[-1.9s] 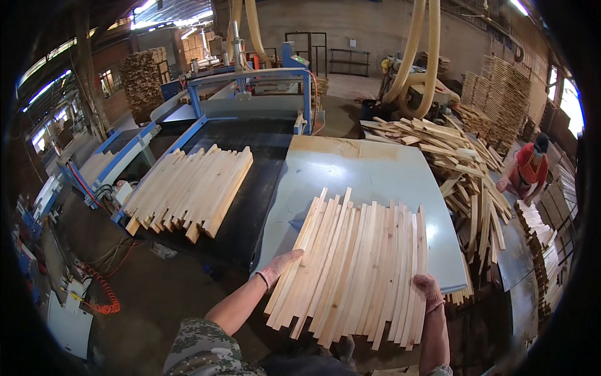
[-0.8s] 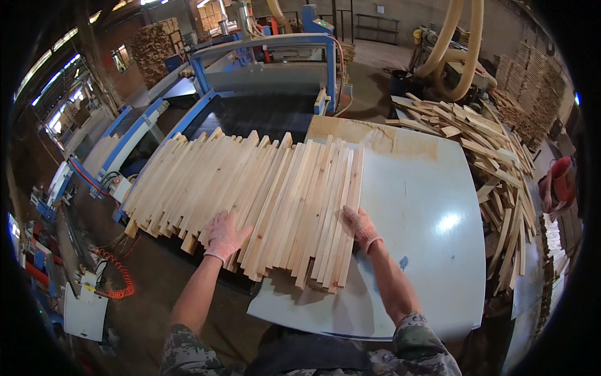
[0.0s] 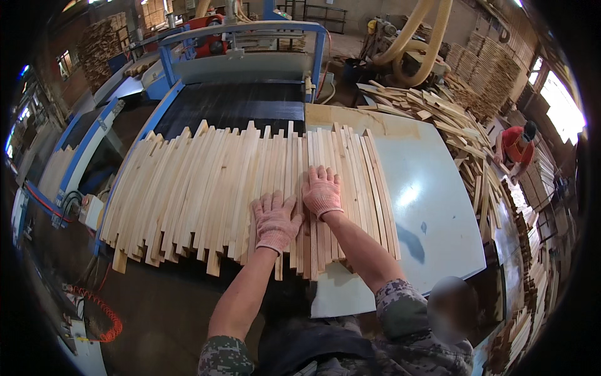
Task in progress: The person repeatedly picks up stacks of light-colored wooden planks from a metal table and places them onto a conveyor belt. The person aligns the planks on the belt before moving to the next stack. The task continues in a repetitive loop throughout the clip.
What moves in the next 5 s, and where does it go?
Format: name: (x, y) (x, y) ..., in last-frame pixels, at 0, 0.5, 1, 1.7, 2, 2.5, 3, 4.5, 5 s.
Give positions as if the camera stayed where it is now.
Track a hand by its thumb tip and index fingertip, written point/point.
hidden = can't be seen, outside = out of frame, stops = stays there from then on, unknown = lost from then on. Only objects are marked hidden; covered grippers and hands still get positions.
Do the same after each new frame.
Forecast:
bundle of light wooden planks: (329, 197) (365, 200) (364, 208) stops
left hand: (300, 215)/(291, 196) (299, 216)/(287, 195) (295, 217)/(286, 198) (143, 207)/(118, 196) (98, 209)/(85, 204) (103, 226)/(103, 219) (225, 324)/(227, 323) (247, 319)/(245, 325) (275, 327)/(269, 330)
right hand: (306, 185)/(315, 167) (330, 184)/(336, 166) (302, 195)/(308, 176) (339, 204)/(339, 178) (336, 199)/(338, 175) (326, 211)/(331, 189) (325, 211)/(333, 188) (347, 354)/(343, 349) (359, 357)/(359, 352)

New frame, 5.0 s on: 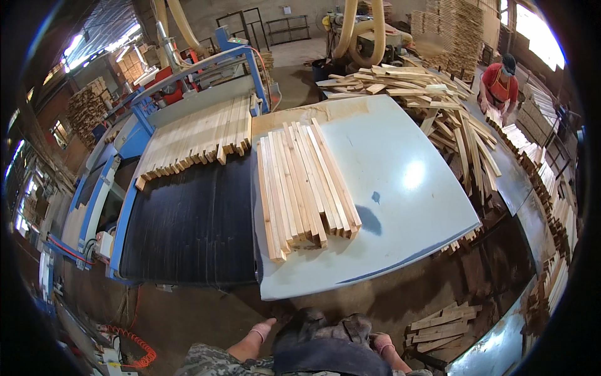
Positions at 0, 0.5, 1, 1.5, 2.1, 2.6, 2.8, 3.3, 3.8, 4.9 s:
left hand: (274, 317)/(272, 322) (278, 319)/(275, 318) (266, 309)/(265, 309) (272, 308)/(271, 309) (272, 316)/(270, 314) (271, 317)/(270, 315) (273, 313)/(272, 314) (271, 311)/(274, 315) (271, 311)/(274, 313) (254, 319)/(255, 321)
right hand: (368, 342)/(367, 337) (366, 331)/(365, 331) (359, 326)/(356, 326) (359, 332)/(358, 329) (359, 332)/(358, 329) (359, 331)/(358, 327) (362, 330)/(362, 329) (361, 330)/(361, 328) (359, 327)/(359, 325) (347, 323)/(346, 316)

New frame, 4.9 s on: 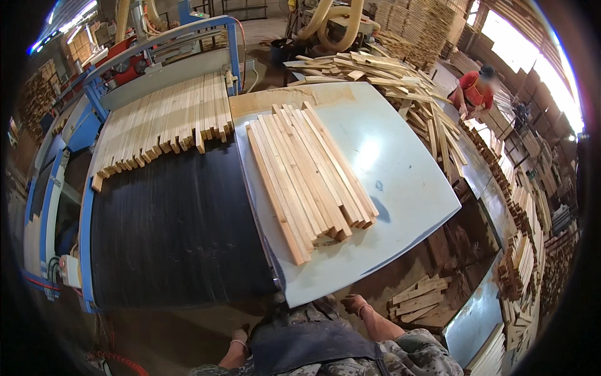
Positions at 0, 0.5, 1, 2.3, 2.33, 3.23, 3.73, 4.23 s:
left hand: (247, 322)/(246, 323) (225, 317)/(227, 319) (239, 330)/(239, 331) (245, 336)/(247, 334) (245, 336)/(247, 335) (225, 328)/(226, 328) (222, 323)/(222, 322) (225, 318)/(224, 317)

